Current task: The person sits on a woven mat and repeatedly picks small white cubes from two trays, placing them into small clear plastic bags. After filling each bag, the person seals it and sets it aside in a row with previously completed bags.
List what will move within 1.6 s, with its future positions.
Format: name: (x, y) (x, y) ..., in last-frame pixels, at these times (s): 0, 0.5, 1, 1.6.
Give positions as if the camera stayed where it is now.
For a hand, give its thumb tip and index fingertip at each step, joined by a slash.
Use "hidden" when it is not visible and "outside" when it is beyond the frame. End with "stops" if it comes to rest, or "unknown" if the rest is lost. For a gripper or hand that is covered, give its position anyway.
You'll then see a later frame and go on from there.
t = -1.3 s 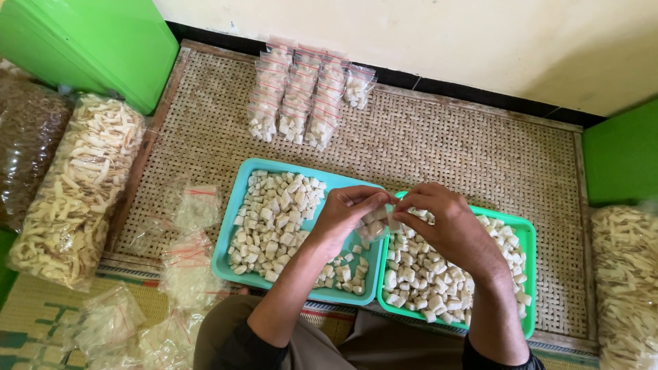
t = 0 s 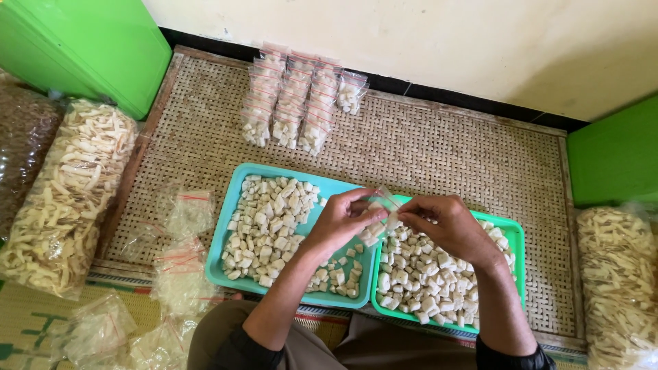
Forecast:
small clear zip bag of white cubes: (377, 219) (382, 220) (382, 214) (373, 188)
left hand: (385, 217)/(385, 196) (381, 214)/(384, 202) (386, 208)/(393, 199) (355, 187)/(358, 174)
right hand: (401, 220)/(396, 217) (406, 219)/(397, 211) (400, 210)/(397, 191) (388, 183)/(388, 182)

